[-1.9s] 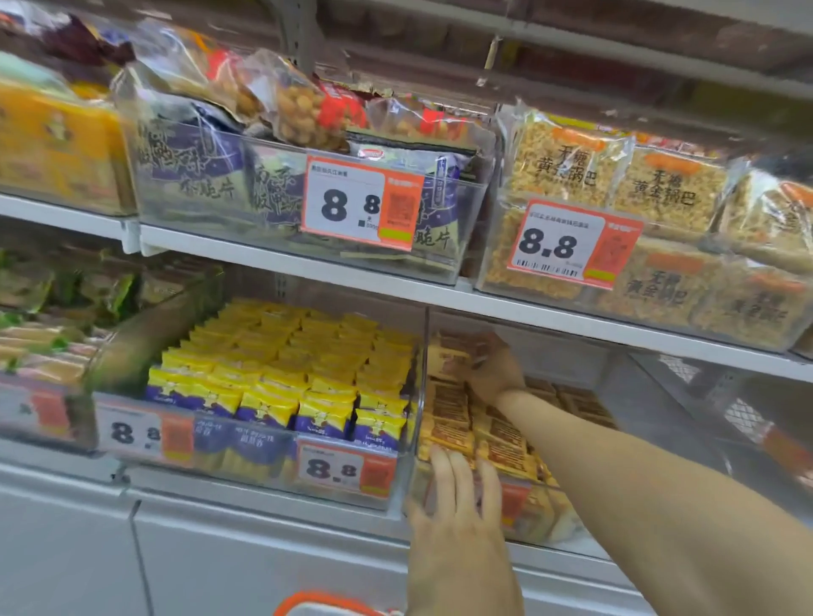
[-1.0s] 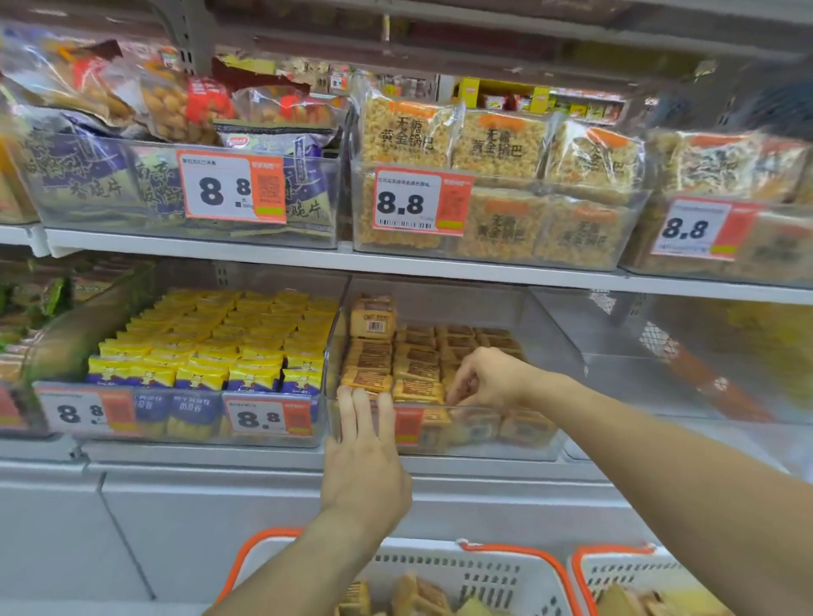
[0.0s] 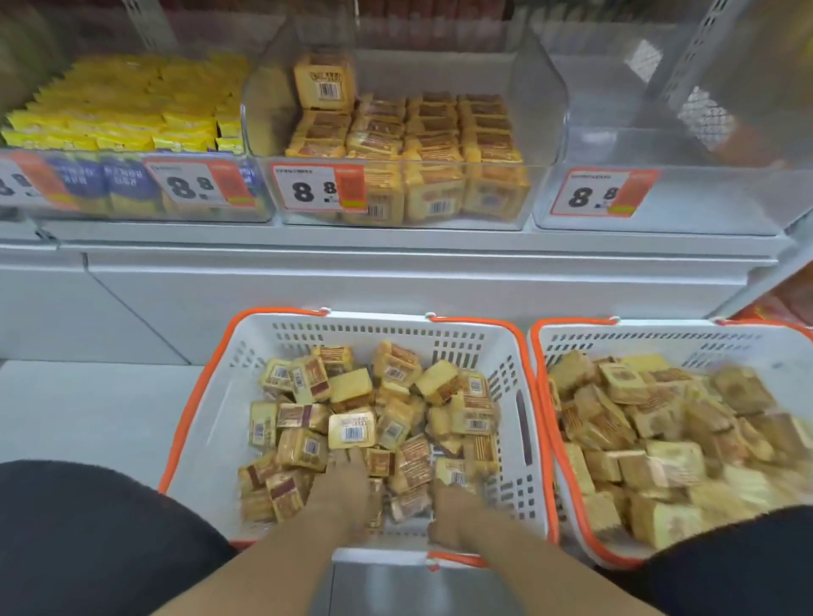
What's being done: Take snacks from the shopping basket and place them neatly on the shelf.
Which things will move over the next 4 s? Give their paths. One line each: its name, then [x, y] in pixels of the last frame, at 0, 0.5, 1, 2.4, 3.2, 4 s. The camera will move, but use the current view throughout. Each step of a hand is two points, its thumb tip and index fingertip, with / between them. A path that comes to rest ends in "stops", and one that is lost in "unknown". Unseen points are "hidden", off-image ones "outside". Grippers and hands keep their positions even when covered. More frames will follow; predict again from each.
yellow wrapped cracker pack: [352, 429] [352, 429] [270, 367] [387, 262] [381, 253] [387, 154]
yellow wrapped cracker pack: hidden hidden hidden [498, 203] [437, 228] [398, 108]
left hand: [378, 485]/[357, 453] [375, 466]/[365, 445] [275, 347]/[264, 355] [408, 241]/[408, 258] [381, 184]/[429, 230] [273, 138]/[253, 100]
right hand: [431, 526]/[434, 486] [427, 437]/[419, 422] [365, 451]/[360, 406] [519, 182]/[482, 221] [451, 274]/[454, 205] [402, 108]/[399, 127]

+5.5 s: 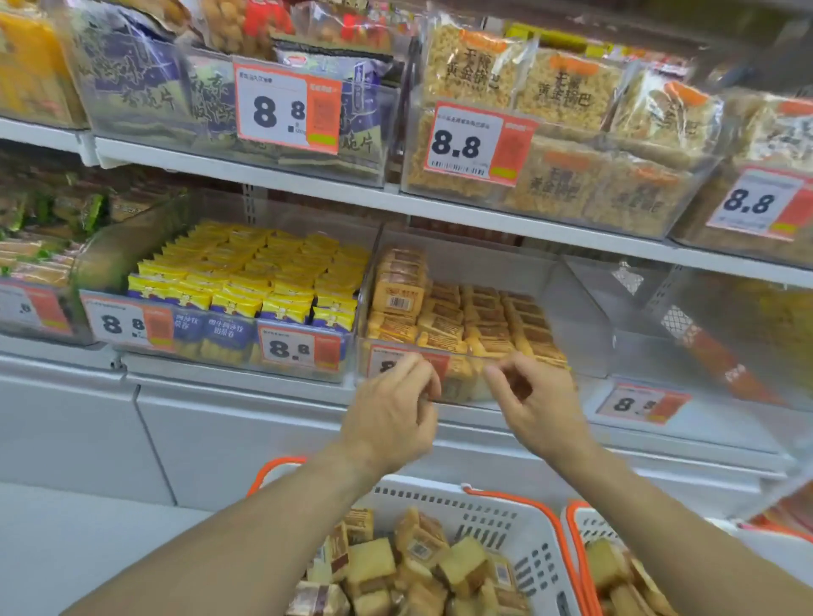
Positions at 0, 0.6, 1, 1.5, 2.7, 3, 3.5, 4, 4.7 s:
yellow wrapped cracker pack: hidden outside [431, 612] [433, 589] [515, 453] [509, 458] [483, 325] [405, 301] [403, 297]
yellow wrapped cracker pack: hidden outside outside outside [544, 420] [534, 424] [495, 302] [397, 316] [397, 320]
left hand: [422, 398]/[430, 391] outside outside/[403, 611] [450, 592]/[447, 602] [548, 410]/[530, 417] [549, 429]/[520, 424] [440, 412]/[415, 361] [423, 434]/[410, 388] [483, 486]/[480, 461]
right hand: [487, 365]/[494, 389] outside outside/[519, 592] outside/[493, 593] [571, 415]/[551, 407] [547, 420]/[517, 418] [505, 301]/[506, 301] [398, 332]/[403, 294] [500, 412]/[501, 412]

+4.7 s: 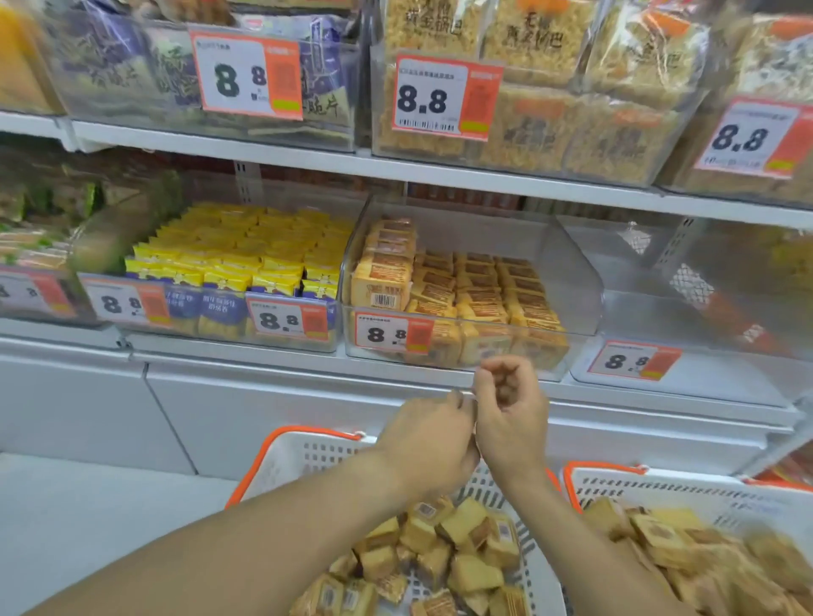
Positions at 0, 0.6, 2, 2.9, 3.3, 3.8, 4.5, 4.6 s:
yellow wrapped cracker pack: hidden hidden [414, 539] [445, 435] [432, 436] [441, 433] hidden hidden
yellow wrapped cracker pack: hidden [473, 575] [479, 537] [549, 424] [529, 424] [508, 414] [516, 344] [513, 306]
left hand: [467, 442]/[466, 420] [383, 562]/[379, 493] [453, 509]/[419, 506] [472, 398]/[488, 438] [462, 398]/[474, 437] [477, 363]/[525, 422] [457, 308]/[449, 315] [447, 341]/[432, 304]
right hand: [483, 370]/[482, 370] [478, 567]/[475, 539] [469, 569]/[479, 541] [551, 392]/[522, 437] [548, 442]/[531, 410] [526, 411]/[525, 394] [523, 354]/[511, 330] [511, 320]/[521, 287]

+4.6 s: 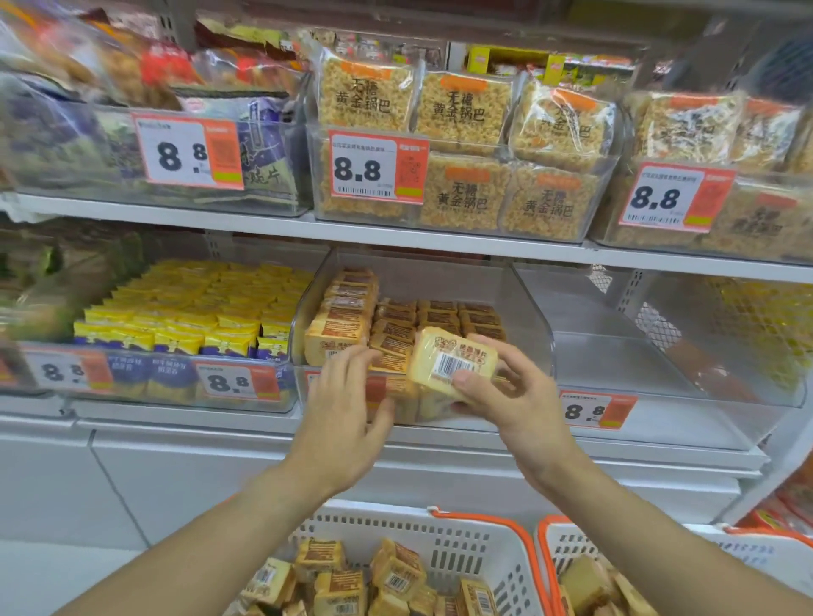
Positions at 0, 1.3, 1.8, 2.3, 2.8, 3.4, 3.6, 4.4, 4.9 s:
yellow wrapped cracker pack: [452, 363] [403, 302] stops
yellow wrapped cracker pack: hidden hidden hidden hidden hidden outside [395, 540] [430, 483] [430, 480]
yellow wrapped cracker pack: hidden hidden hidden hidden hidden [450, 593] [505, 492] [489, 466] [498, 478]
left hand: [393, 398]/[380, 359] [377, 444]/[373, 379] [376, 537]/[369, 507] outside outside outside [397, 551]/[392, 541] [452, 430]/[474, 442] [467, 451]/[460, 450]
right hand: [447, 379]/[462, 342] [418, 316]/[431, 279] [446, 568]/[443, 567] outside outside [439, 584]/[433, 576] [505, 494]/[482, 474] [483, 490]/[480, 434] [487, 524]/[490, 434]

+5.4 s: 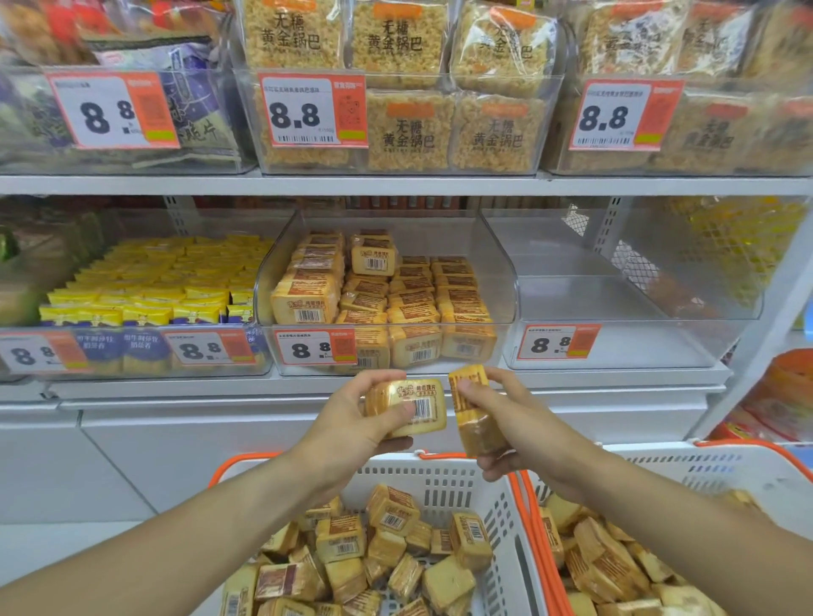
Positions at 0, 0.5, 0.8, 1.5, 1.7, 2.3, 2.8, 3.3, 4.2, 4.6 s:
yellow wrapped cracker pack: [409, 406] [386, 398] [418, 430] [387, 277] [376, 255] [368, 259] stops
yellow wrapped cracker pack: [476, 410] [426, 389] [423, 391] [376, 290] [363, 270] [361, 281] [363, 272] stops
yellow wrapped cracker pack: hidden hidden hidden hidden hidden hidden hidden [342, 578] [315, 545] [341, 449]
yellow wrapped cracker pack: hidden hidden hidden hidden hidden hidden [391, 506] [391, 506] [382, 511] [428, 441]
left hand: [413, 409]/[408, 381] [431, 402]/[405, 375] [419, 401]/[426, 382] [362, 391]/[355, 351] [364, 398]/[356, 374] [348, 417]/[346, 403] [336, 413]/[333, 407] [336, 611]/[317, 590] [328, 527]/[312, 539] [346, 420]/[368, 449]
right hand: [457, 380]/[461, 377] [454, 392]/[418, 397] [438, 402]/[442, 365] [392, 309]/[377, 267] [370, 282]/[368, 246] [357, 276]/[376, 273] [424, 281]/[411, 302] outside [377, 532]/[397, 512] [415, 424]/[417, 419]

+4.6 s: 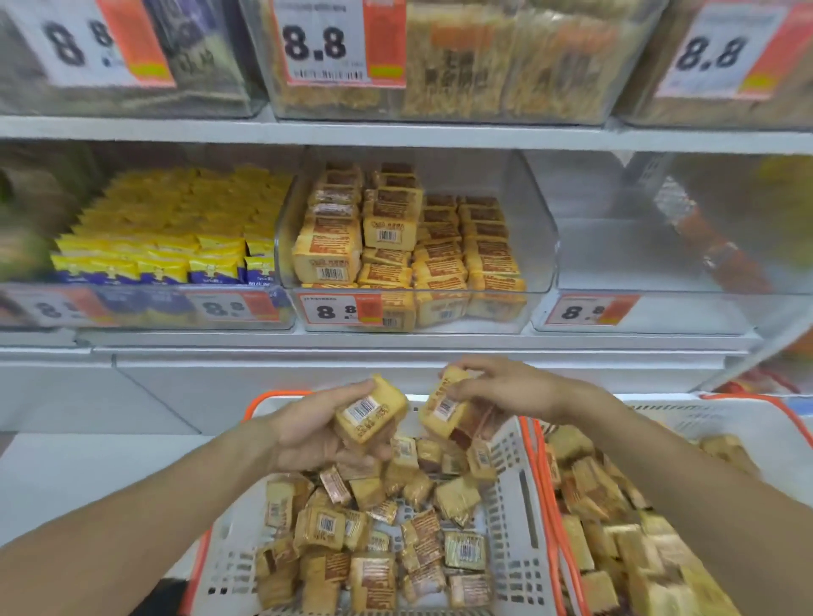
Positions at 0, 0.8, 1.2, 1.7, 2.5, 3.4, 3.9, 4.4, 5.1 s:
yellow wrapped cracker pack: [370, 411] [375, 415] [395, 428] [410, 404] [399, 241] [392, 232] stops
yellow wrapped cracker pack: [453, 406] [451, 420] [446, 409] [431, 384] [404, 274] [405, 266] [401, 260] stops
yellow wrapped cracker pack: hidden hidden hidden hidden hidden hidden hidden [328, 530] [364, 503]
left hand: [374, 385]/[396, 413] [389, 408]/[385, 401] [399, 392]/[393, 406] [410, 368]/[401, 335] [337, 341]/[326, 272] [343, 342]/[333, 280] [325, 502]/[321, 465] [318, 551]/[310, 498] [357, 525]/[356, 489]
right hand: [443, 395]/[443, 386] [431, 475]/[451, 417] [432, 444]/[455, 393] [422, 381]/[413, 362] [383, 286]/[415, 224] [404, 265]/[437, 235] [405, 466]/[403, 467] [408, 501]/[413, 483] [393, 464]/[400, 449]

